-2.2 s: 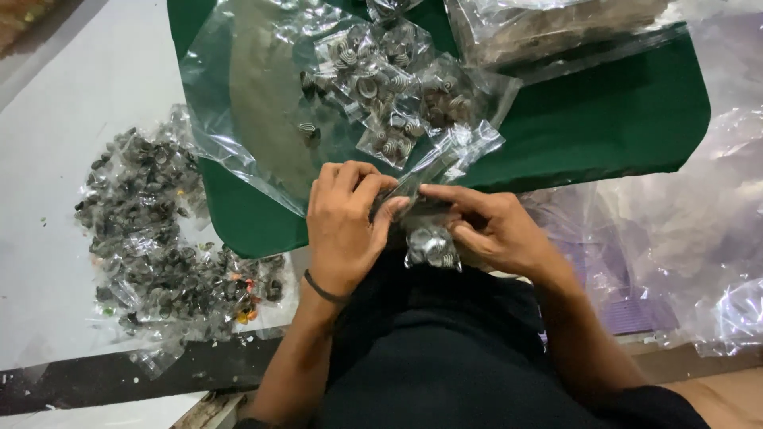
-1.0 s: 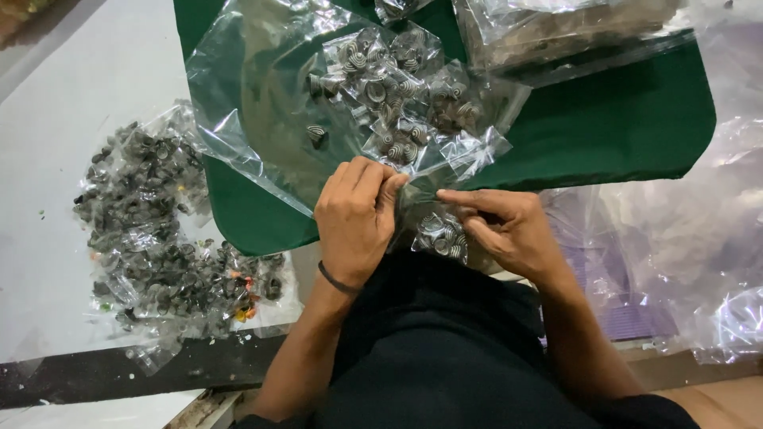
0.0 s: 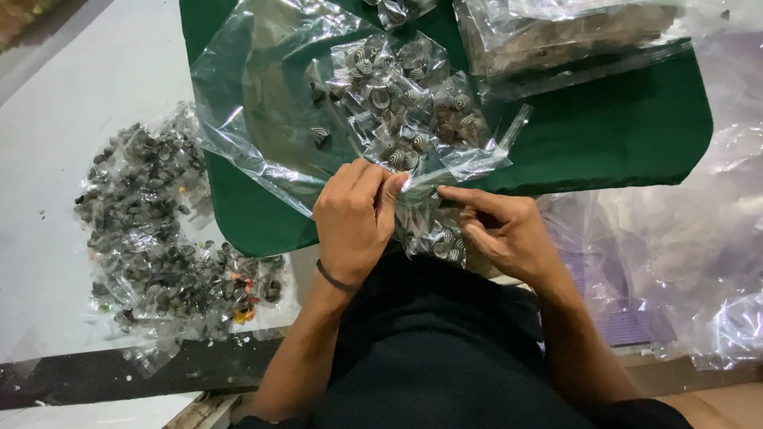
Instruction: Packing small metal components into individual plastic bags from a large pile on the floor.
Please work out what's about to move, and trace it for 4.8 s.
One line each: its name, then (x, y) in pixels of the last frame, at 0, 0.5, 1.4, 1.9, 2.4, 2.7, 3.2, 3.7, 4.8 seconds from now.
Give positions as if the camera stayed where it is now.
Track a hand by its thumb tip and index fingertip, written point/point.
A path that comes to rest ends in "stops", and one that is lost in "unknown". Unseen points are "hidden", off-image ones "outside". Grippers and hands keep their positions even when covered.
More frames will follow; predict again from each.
large clear plastic bag: (339, 110) (339, 112) (337, 113) (341, 110) (341, 114) (336, 114) (339, 119) (325, 124) (308, 138)
small packet of striped pieces: (439, 236) (441, 241) (484, 207) (456, 195) (484, 204) (525, 169) (560, 103) (568, 104) (568, 104)
small packet of brownish pieces: (458, 117) (458, 117) (458, 117) (458, 117) (458, 117) (458, 117) (458, 117) hidden (499, 114)
small packet of striped pieces: (386, 100) (386, 100) (386, 100) (386, 100) (386, 100) (386, 100) (386, 100) (371, 97) (372, 108)
small packet of striped pieces: (362, 61) (362, 61) (362, 61) (362, 61) (362, 61) (362, 61) (362, 61) (362, 61) (339, 67)
small packet of striped pieces: (420, 60) (420, 60) (420, 60) (420, 60) (420, 60) (420, 60) (420, 60) (420, 60) (406, 73)
left hand: (408, 173)/(391, 194) (431, 193)/(394, 197) (414, 177)/(402, 193) (419, 187)/(405, 193) (415, 182)/(403, 191) (450, 219)/(414, 201) (420, 202)/(415, 202) (409, 203)/(403, 202) (367, 223)/(361, 222)
right hand: (466, 224)/(440, 196) (465, 223)/(440, 192) (517, 198)/(494, 180) (491, 182)/(464, 171) (524, 197)/(495, 190) (556, 168)/(539, 150) (584, 109)/(588, 79) (372, 155)/(368, 100) (356, 153)/(333, 104)

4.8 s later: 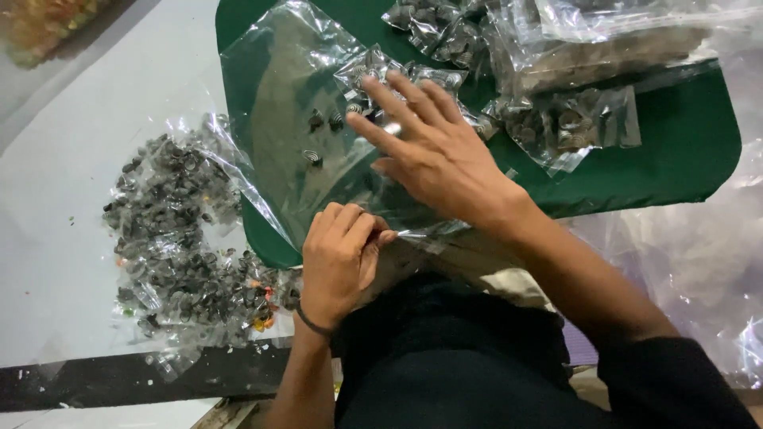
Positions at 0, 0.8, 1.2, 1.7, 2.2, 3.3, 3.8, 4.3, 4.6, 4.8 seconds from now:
small packet of striped pieces: hidden (465, 134) (464, 134) (470, 135) (470, 133) (470, 134) (473, 133) (485, 134) stops
small packet of brownish pieces: (531, 126) (568, 136) (568, 136) (568, 136) (568, 136) (568, 136) (559, 126) (550, 117) (545, 111) (544, 112)
small packet of striped pieces: (399, 117) (457, 88) stops
small packet of striped pieces: (370, 76) (394, 60) stops
small packet of striped pieces: (436, 83) (470, 42) stops
left hand: (389, 230)/(384, 230) (394, 224)/(382, 220) (394, 200)/(361, 138) (376, 193)/(344, 136) (370, 197)/(340, 138) (373, 192)/(343, 138) (392, 219)/(374, 205) (391, 199)/(375, 207) (373, 196)/(365, 196) (401, 208)/(379, 192)
right hand: (379, 160)/(359, 112) (461, 149)/(468, 107) (465, 149)/(472, 113) (466, 148)/(475, 113) (474, 144)/(473, 111) (470, 143)/(473, 114) (475, 132)/(477, 116) (479, 130)/(484, 119) (492, 164)/(516, 118) (508, 151)/(516, 118)

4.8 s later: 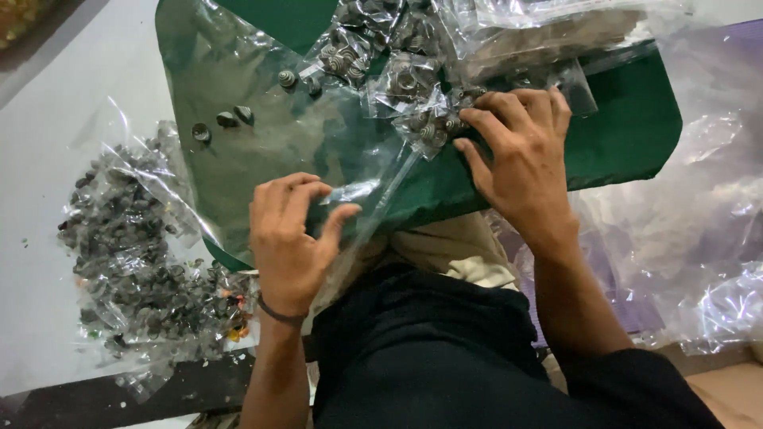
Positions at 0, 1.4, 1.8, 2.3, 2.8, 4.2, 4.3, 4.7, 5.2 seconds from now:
small packet of striped pieces: (429, 126) (406, 146) (396, 211) (405, 207) (416, 182) (395, 178) (397, 176) (394, 207) (410, 233)
small packet of brownish pieces: (483, 100) hidden (507, 137) stops
left hand: (355, 207)/(331, 193) (409, 214)/(338, 140) (412, 224)/(405, 190) (412, 225)/(400, 188) (394, 213)/(369, 184) (383, 207)/(359, 154) (380, 210)/(359, 155) (386, 217)/(378, 170) (430, 261)/(407, 209)
right hand: (457, 141)/(460, 108) (443, 139)/(447, 140) (402, 223)/(412, 186) (412, 204)/(408, 176) (435, 181)/(426, 160) (433, 251)/(399, 174) (433, 260)/(387, 189) (400, 227)/(393, 202) (428, 222)/(414, 217)

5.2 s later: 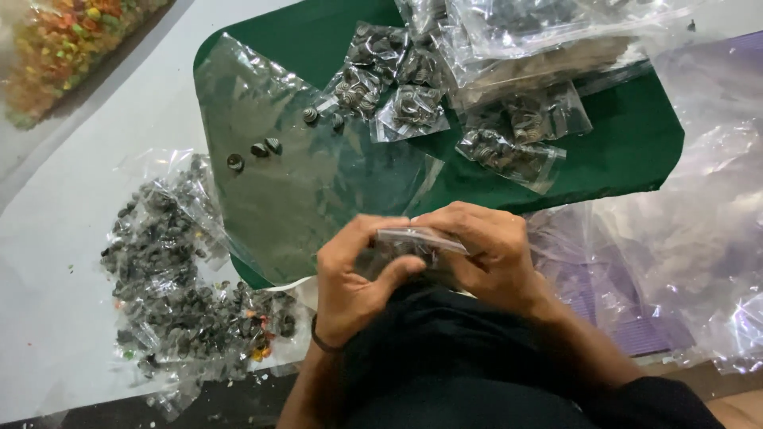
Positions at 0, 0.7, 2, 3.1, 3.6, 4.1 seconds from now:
small packet of striped pieces: (411, 244) (416, 247) (455, 198) (427, 202) (419, 202) (425, 207)
left hand: (431, 271)/(409, 221) (386, 243)/(412, 234) (368, 222)/(364, 216) (340, 203)/(351, 219) (352, 208)/(361, 227) (346, 206)/(356, 220)
right hand: (428, 233)/(415, 229) (456, 227)/(414, 238) (449, 210)/(451, 188) (426, 199)/(426, 195) (416, 209)/(415, 197) (423, 210)/(425, 207)

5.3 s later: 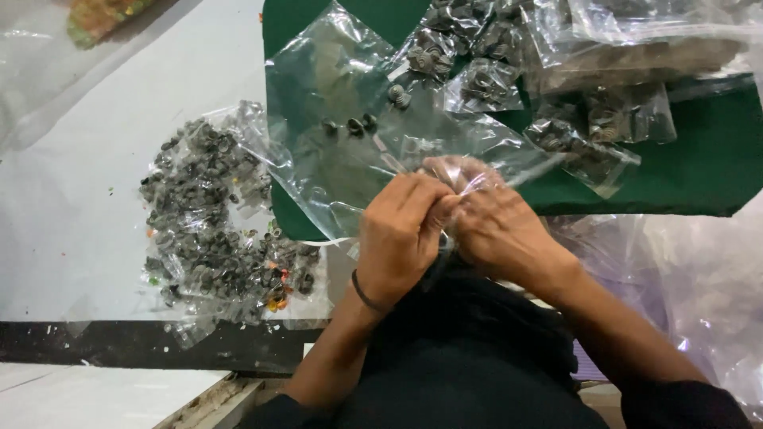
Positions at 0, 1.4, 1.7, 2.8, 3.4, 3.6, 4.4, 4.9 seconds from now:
large clear plastic bag: (387, 141) (391, 160) (393, 163) (393, 149) (401, 159) (396, 157) stops
few loose dark striped pieces: (353, 126) (353, 126) hidden hidden (162, 115) (167, 178) (242, 225) (235, 211)
left hand: (458, 194)/(453, 202) (359, 144)/(335, 90) (372, 125)/(374, 72) (344, 93)/(342, 89) (136, 99)/(150, 95) (142, 167)/(151, 163) (239, 214)/(250, 217) (227, 203)/(238, 204)
right hand: (454, 217)/(448, 210) (402, 158)/(373, 128) (411, 163)/(369, 127) (409, 167)/(394, 131) (401, 160)/(381, 129) (400, 154)/(379, 129) (414, 146)/(390, 131) (419, 145)/(391, 132)

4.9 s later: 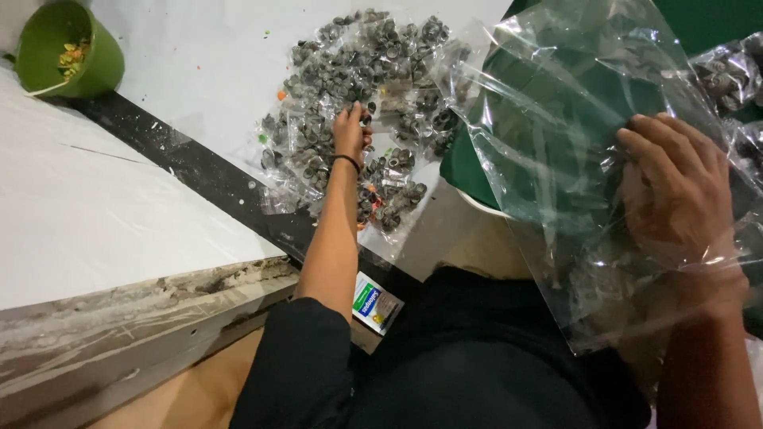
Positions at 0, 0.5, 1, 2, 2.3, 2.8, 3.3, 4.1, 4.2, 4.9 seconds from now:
large clear plastic bag: (596, 167) (606, 169) (623, 174) (616, 147) (618, 140) (614, 143) (622, 139) (619, 123) (623, 122) (613, 127)
small packet of striped pieces: hidden hidden (625, 155) (602, 76) (610, 62) (587, 48) (631, 40) outside stops
few loose dark striped pieces: (361, 117) (367, 123) (374, 130) stops
left hand: (357, 105)/(365, 111) (375, 115)/(361, 99) (598, 209)/(596, 115) (583, 231)/(604, 128) (574, 246)/(612, 140) (581, 246)/(608, 138) (573, 210)/(571, 113) (560, 158)/(560, 70) (561, 157)/(561, 69) (556, 158)/(543, 70)
right hand: (638, 167)/(624, 136) (642, 173)/(636, 132) (616, 181)/(635, 142) (591, 166)/(620, 85) (579, 140)/(589, 65) (578, 128)/(590, 61) (591, 93)/(605, 36) (572, 84)/(591, 39) (572, 83)/(597, 28) (572, 81)/(614, 15)

